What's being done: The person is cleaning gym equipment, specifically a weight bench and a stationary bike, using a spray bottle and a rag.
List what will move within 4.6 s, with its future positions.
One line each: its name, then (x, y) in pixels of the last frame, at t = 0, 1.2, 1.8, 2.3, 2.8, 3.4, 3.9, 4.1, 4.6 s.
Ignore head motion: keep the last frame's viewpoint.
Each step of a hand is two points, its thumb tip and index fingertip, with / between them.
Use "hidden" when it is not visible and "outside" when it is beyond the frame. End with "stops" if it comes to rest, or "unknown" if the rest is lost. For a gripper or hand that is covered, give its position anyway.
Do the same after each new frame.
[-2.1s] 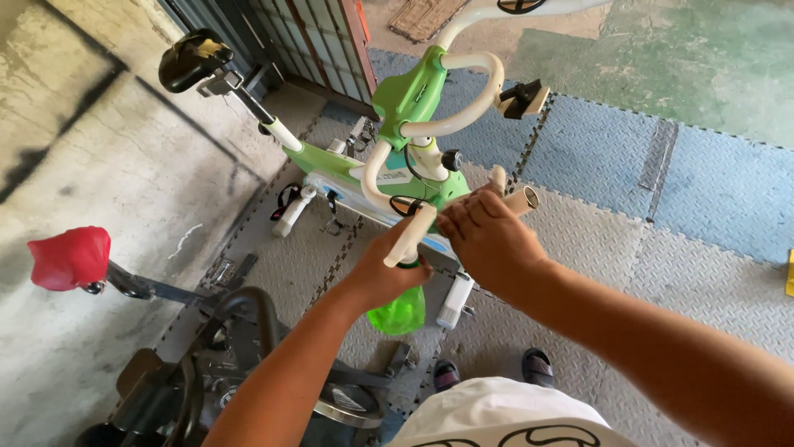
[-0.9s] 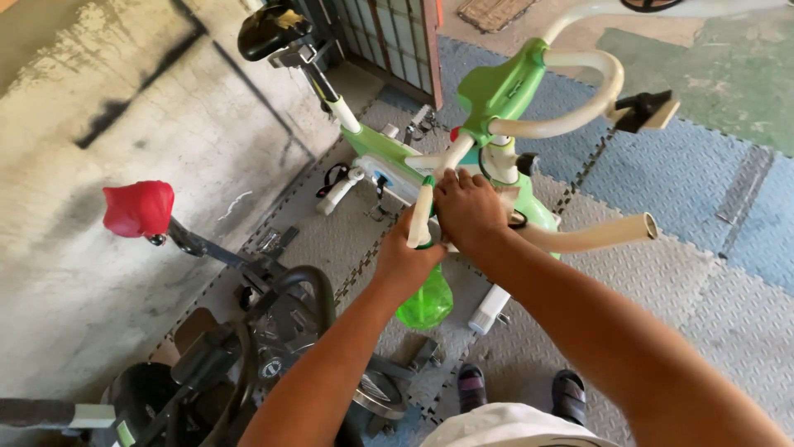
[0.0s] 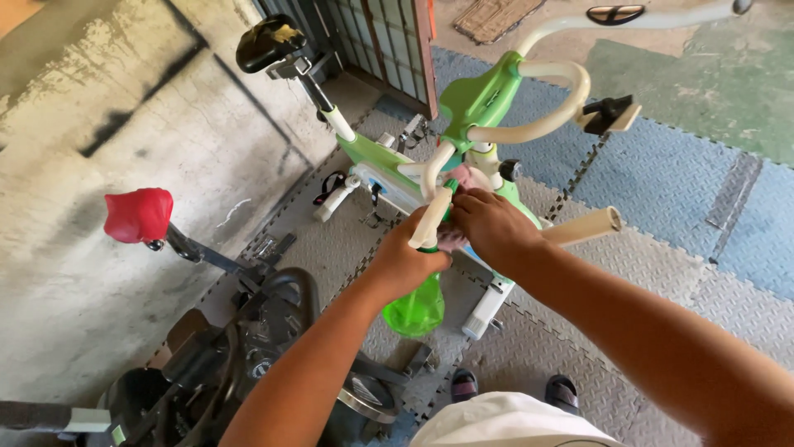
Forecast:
green spray bottle with white trigger head: (416, 302) (531, 336) (573, 351) (584, 347) (560, 357) (546, 379) (551, 391) (554, 398) (586, 399)
dirty beige rag: (465, 181) (521, 242) (583, 251) (577, 191) (614, 197) (567, 246) (596, 181) (638, 241) (681, 273)
left hand: (446, 260)/(443, 204) (537, 274)/(515, 231) (563, 284)/(533, 239) (564, 289)/(526, 248) (549, 304)/(516, 260) (557, 324)/(534, 266) (573, 341)/(558, 274) (580, 346)/(570, 284) (625, 348)/(615, 306)
right hand: (465, 227)/(450, 216) (539, 245)/(556, 237) (529, 243)/(527, 247) (575, 255)/(547, 228) (578, 302)/(545, 270) (539, 240)/(523, 230) (649, 174)/(614, 181) (702, 228)/(656, 208) (751, 269)/(708, 232)

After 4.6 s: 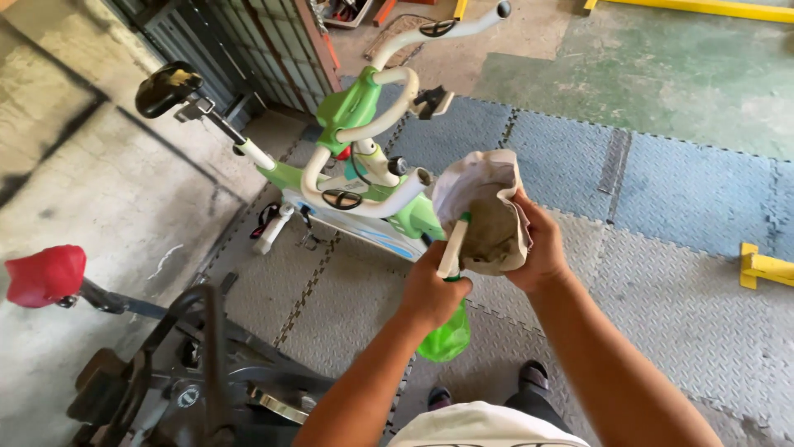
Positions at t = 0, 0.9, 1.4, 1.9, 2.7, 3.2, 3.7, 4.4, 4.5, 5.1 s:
green spray bottle with white trigger head: (447, 333) (569, 273) (558, 229) (522, 148) (516, 117) (526, 108) (539, 93) (539, 90) (541, 90) (557, 75)
dirty beige rag: (484, 211) (576, 167) (556, 136) (535, 72) (484, 42) (452, 69) (494, 65) (464, 38) (460, 39) (503, 8)
left hand: (466, 282)/(459, 252) (578, 222)/(557, 183) (566, 176)/(539, 149) (521, 105)/(497, 75) (505, 84)/(474, 62) (509, 78)/(472, 61) (516, 65)/(476, 52) (512, 64)/(472, 58) (513, 66)/(474, 59) (530, 51)/(491, 40)
right hand: (522, 196)/(496, 176) (606, 151)/(580, 159) (580, 130)/(571, 143) (560, 42)/(534, 46) (488, 5)/(474, 5) (456, 34)/(443, 49) (483, 34)/(476, 48) (474, 22)/(462, 35) (466, 24)/(454, 29) outside/(491, 3)

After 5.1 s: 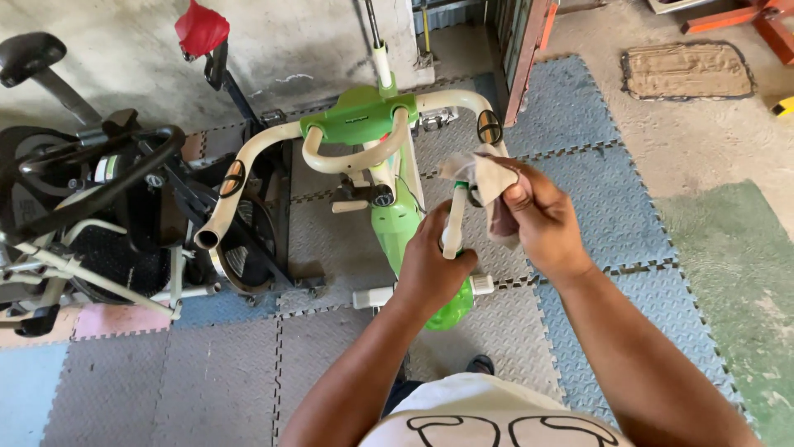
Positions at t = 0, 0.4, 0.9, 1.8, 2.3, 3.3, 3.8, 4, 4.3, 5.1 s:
green spray bottle with white trigger head: (454, 304) (452, 314) (408, 322) (302, 286) (301, 280) (278, 274) (276, 260) (284, 253) (289, 251) (290, 263)
dirty beige rag: (490, 186) (500, 163) (467, 239) (362, 152) (382, 132) (366, 143) (373, 134) (382, 140) (393, 121) (353, 136)
left hand: (470, 253)/(453, 200) (470, 261)/(452, 211) (420, 269)/(406, 219) (319, 226)/(318, 197) (319, 224)/(321, 197) (306, 217)/(314, 197) (305, 201)/(311, 168) (313, 197)/(315, 158) (317, 195)/(312, 154) (306, 206)/(296, 174)
right hand: (509, 185)/(495, 166) (516, 174)/(509, 159) (482, 227)/(477, 235) (365, 167)/(349, 148) (388, 122)/(391, 116) (379, 146)/(371, 132) (372, 158)/(378, 137) (382, 137)/(384, 128) (406, 121)/(410, 97) (360, 157)/(356, 145)

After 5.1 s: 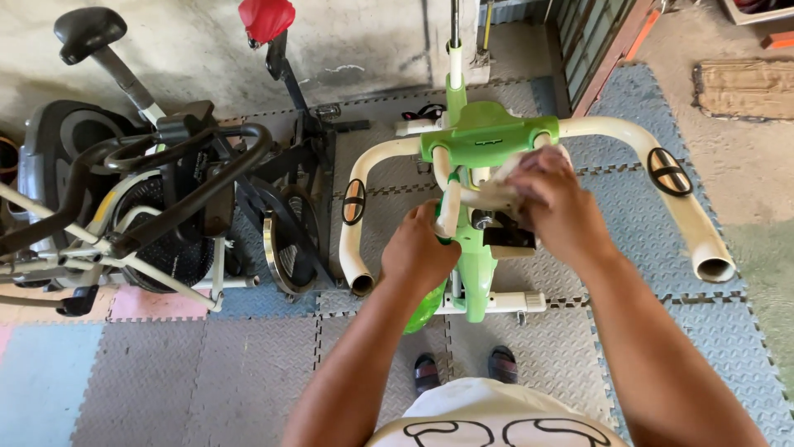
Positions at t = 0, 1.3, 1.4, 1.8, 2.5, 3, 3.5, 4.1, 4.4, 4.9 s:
green spray bottle with white trigger head: (428, 304) (430, 299) (433, 298) (433, 296) (428, 278) (440, 277) (438, 278) (440, 199) (441, 197) (446, 196)
dirty beige rag: (519, 171) (457, 172) (463, 178) (541, 148) (488, 143) (450, 147) (499, 101) (442, 138) (521, 117) (469, 118)
left hand: (450, 243)/(434, 204) (445, 233)/(424, 185) (447, 232)/(425, 184) (451, 236)/(430, 188) (441, 227)/(422, 184) (453, 222)/(434, 179) (451, 224)/(431, 176) (444, 217)/(426, 171) (444, 216)/(421, 169) (448, 209)/(427, 166)
right hand: (525, 196)/(518, 180) (469, 202)/(442, 195) (476, 212)/(448, 202) (565, 160)/(534, 144) (492, 146)/(486, 147) (457, 153)/(455, 154) (520, 126)/(506, 117) (447, 142)/(446, 138) (540, 123)/(532, 111) (473, 126)/(472, 123)

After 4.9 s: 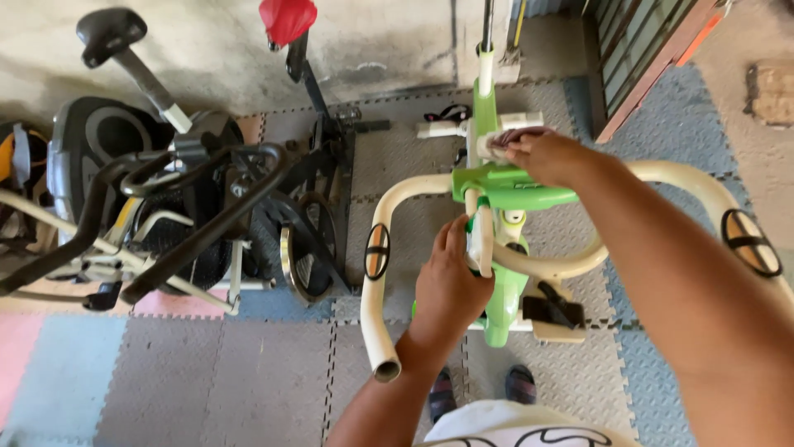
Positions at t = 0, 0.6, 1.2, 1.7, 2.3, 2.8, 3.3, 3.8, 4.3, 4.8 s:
green spray bottle with white trigger head: (483, 251) (478, 256) (472, 260) (468, 260) (472, 266) (488, 272) (489, 290) (478, 310) (489, 344) (500, 275)
dirty beige rag: (506, 144) (515, 138) (538, 103) (509, 153) (516, 162) (561, 150) (642, 289) (545, 258) (552, 227) (546, 225)
left hand: (484, 265)/(463, 215) (482, 277)/(457, 225) (479, 278)/(451, 228) (482, 274)/(449, 228) (479, 284)/(455, 230) (494, 293)/(472, 233) (497, 312)/(482, 254) (490, 324)/(481, 268) (517, 297)/(516, 258) (514, 278)/(495, 245)
right hand: (510, 154)/(508, 149) (512, 154)/(499, 151) (552, 102)/(561, 93) (491, 176)/(496, 175) (554, 176)/(519, 164) (608, 164)/(604, 145) (658, 301)/(631, 269) (553, 293)/(549, 280) (546, 270)/(549, 254) (537, 234)/(549, 210)

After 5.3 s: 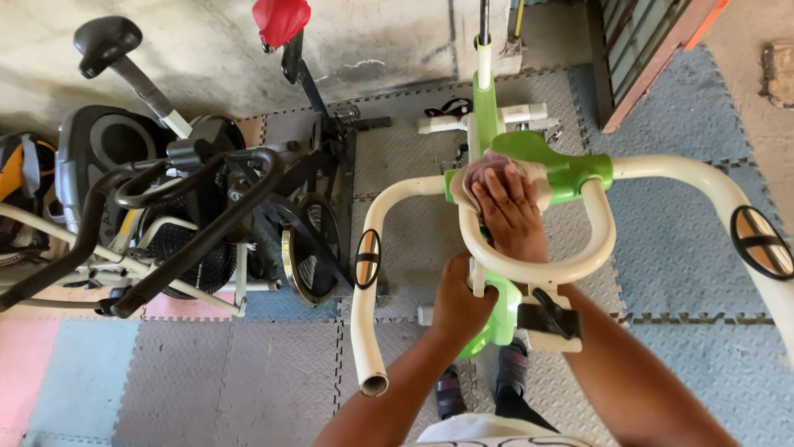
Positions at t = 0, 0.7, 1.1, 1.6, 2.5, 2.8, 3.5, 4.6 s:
green spray bottle with white trigger head: (479, 335) (495, 344) (493, 346) (486, 348) (478, 347) (482, 349) (479, 354) (453, 351)
dirty beige rag: (490, 176) (555, 233) (551, 227) (527, 225) (504, 178) (513, 202) (503, 177) (468, 238)
left hand: (492, 289)/(473, 252) (510, 299)/(495, 249) (505, 299)/(491, 255) (500, 300)/(486, 258) (491, 296)/(474, 253) (495, 302)/(479, 258) (495, 305)/(483, 260) (461, 296)/(441, 254)
right hand: (485, 213)/(482, 183) (557, 257)/(561, 229) (585, 219)/(572, 220) (571, 227)/(577, 206) (485, 223)/(478, 189) (509, 239)/(503, 211) (488, 217)/(487, 185) (485, 253)/(478, 231)

